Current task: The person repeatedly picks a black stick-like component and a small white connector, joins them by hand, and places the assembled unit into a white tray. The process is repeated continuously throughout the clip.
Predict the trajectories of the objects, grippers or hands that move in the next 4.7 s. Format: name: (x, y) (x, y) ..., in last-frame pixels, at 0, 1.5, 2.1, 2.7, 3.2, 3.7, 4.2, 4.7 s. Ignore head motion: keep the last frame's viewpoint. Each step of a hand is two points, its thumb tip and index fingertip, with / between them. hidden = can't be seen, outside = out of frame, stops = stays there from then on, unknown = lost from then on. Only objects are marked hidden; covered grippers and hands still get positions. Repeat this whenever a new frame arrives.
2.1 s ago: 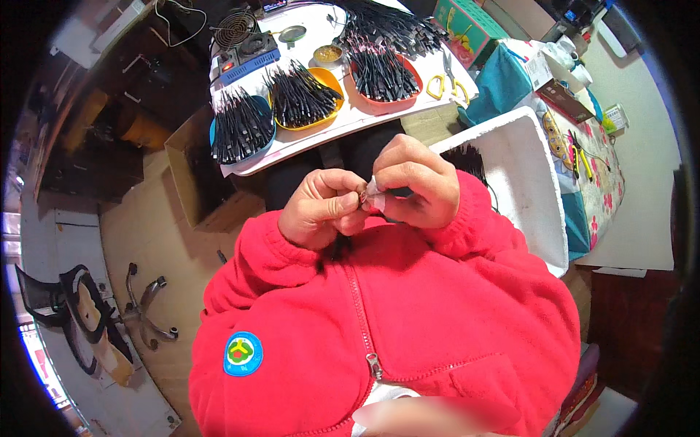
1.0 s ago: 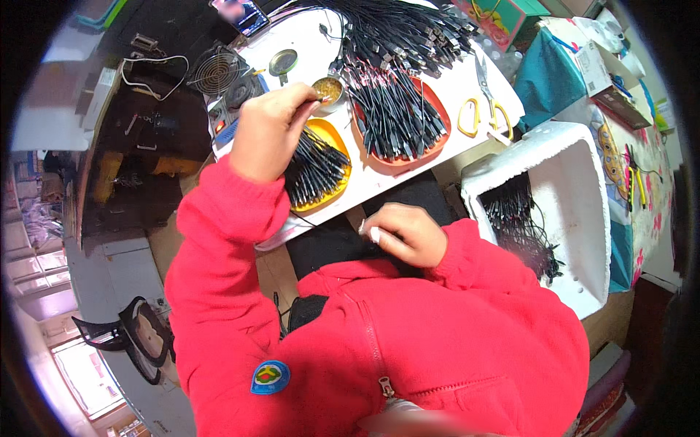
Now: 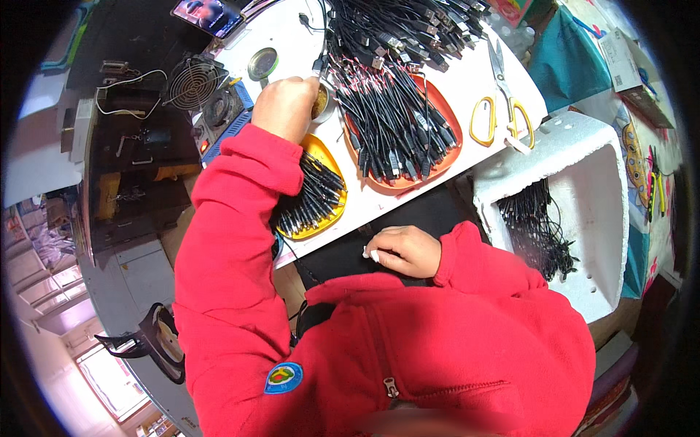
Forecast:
black multi-head USB cable: (299, 311) (296, 257) (287, 271) (613, 377) (533, 215) hidden hidden hidden
short black connector cable: hidden hidden hidden hidden hidden (220, 200) (189, 233) (248, 257)
short black connector cable: hidden hidden hidden hidden hidden hidden (328, 156) (335, 255)
left hand: (306, 97)/(305, 95) (213, 109)/(213, 107) (184, 165)/(183, 155) (269, 322)/(262, 261) (218, 244)/(215, 236) (235, 206)/(230, 212) (191, 234)/(196, 231) (238, 252)/(246, 247)
right hand: (376, 255)/(372, 253) (379, 256)/(371, 252) (367, 262)/(360, 254) (614, 385)/(611, 347) (543, 209)/(543, 218) (497, 236)/(504, 231) (327, 150)/(341, 144) (321, 242)/(331, 236)

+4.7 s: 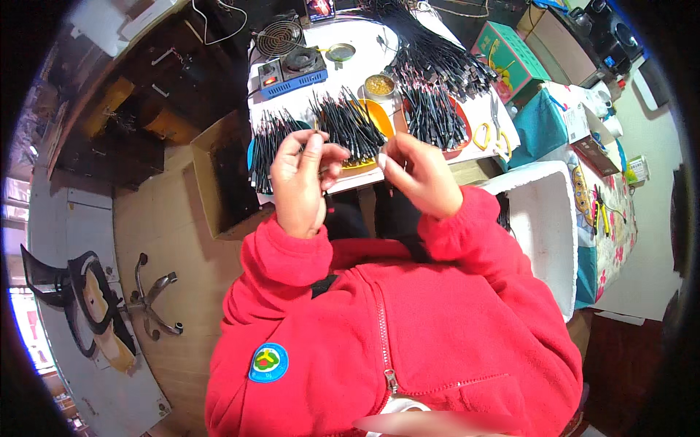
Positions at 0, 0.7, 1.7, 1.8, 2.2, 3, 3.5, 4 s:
short black connector cable: (318, 147) (385, 194) (407, 221) (408, 222) (407, 218) (404, 221) (413, 225) (412, 206)
short black connector cable: (386, 175) (388, 208) (411, 219) (412, 220) (411, 216) (408, 219) (415, 223) (414, 206)
left hand: (314, 137)/(322, 137) (384, 180)/(392, 172) (407, 215)/(409, 210) (407, 217)/(409, 213) (406, 215)/(406, 210) (401, 216)/(401, 212) (406, 222)/(411, 216) (411, 213)/(419, 201)
right hand: (382, 159)/(389, 158) (385, 226)/(398, 219) (426, 211)/(424, 194) (431, 211)/(425, 193) (426, 207)/(424, 191) (421, 215)/(431, 206) (431, 212)/(421, 200) (417, 195)/(403, 184)

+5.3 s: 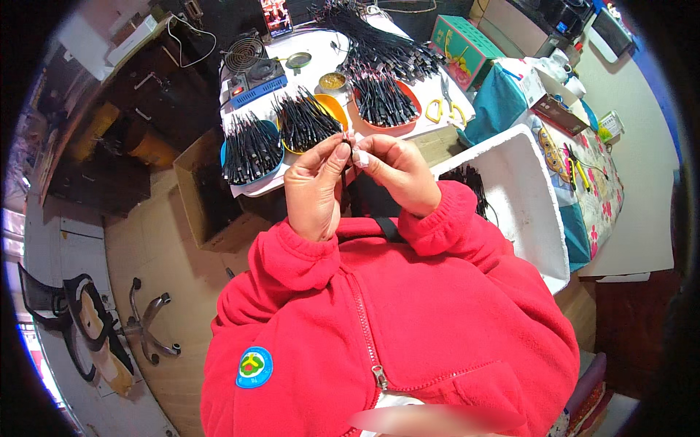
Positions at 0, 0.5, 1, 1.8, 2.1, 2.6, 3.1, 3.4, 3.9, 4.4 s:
short black connector cable: (345, 169) (349, 162) (357, 171) (333, 156) (323, 151) (351, 85) (333, 177) (331, 171) (342, 177) (344, 179)
short black connector cable: (347, 172) (351, 162) (359, 170) (335, 156) (326, 151) (355, 95) (335, 181) (334, 176) (344, 179) (347, 179)
long black USB cable: hidden hidden hidden (372, 50) (382, 47) (370, 142) (356, 132) (351, 166) (348, 200) (344, 216)
left hand: (341, 148)/(343, 133) (349, 154)/(353, 144) (352, 163)/(365, 158) (337, 154)/(345, 160) (325, 146)/(336, 151) (345, 61)/(357, 63) (332, 158)/(346, 162) (327, 152)/(345, 147) (341, 161)/(349, 145) (343, 171)/(359, 173)
right hand: (360, 156)/(348, 153) (365, 150)/(369, 140) (369, 150)/(362, 145) (375, 56)/(379, 54) (386, 50)/(395, 49) (390, 202)/(395, 192) (379, 114)/(365, 107) (368, 156)/(369, 152) (348, 182)/(354, 172) (360, 162)/(360, 155)

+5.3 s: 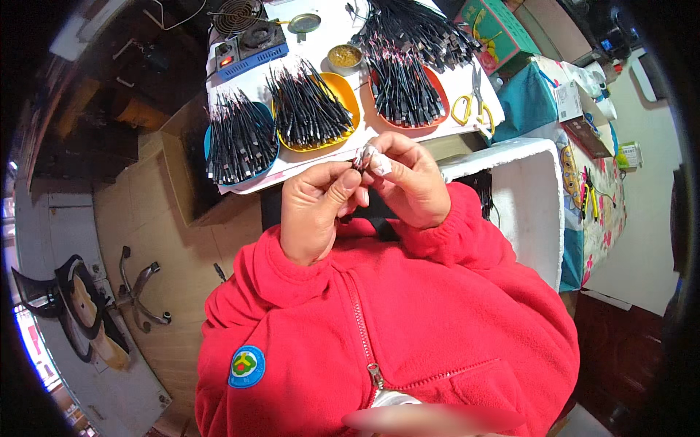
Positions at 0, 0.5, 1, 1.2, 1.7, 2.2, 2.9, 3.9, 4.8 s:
short black connector cable: (359, 170) (370, 204) (379, 219) (378, 211) (380, 209) (386, 238) (386, 231) (380, 218) (385, 239)
short black connector cable: (361, 170) (372, 204) (381, 219) (380, 212) (382, 209) (387, 239) (387, 232) (381, 219) (386, 240)
long black USB cable: (361, 173) (371, 206) (381, 222) (379, 214) (381, 210) (386, 240) (387, 233) (381, 219) (386, 240)
left hand: (350, 170)/(362, 168) (366, 208)/(375, 205) (376, 222)/(387, 223) (375, 214)/(385, 215) (374, 214)/(384, 215) (376, 237)/(384, 232) (379, 232)/(388, 226) (377, 229)/(382, 232) (383, 249)/(380, 246)
right hand: (379, 161)/(369, 157) (397, 194)/(384, 189) (392, 206)/(380, 187) (387, 198)/(379, 180) (400, 183)/(392, 169) (400, 243)/(404, 225) (406, 217)/(394, 183) (383, 203)/(401, 207) (399, 238)/(404, 230)

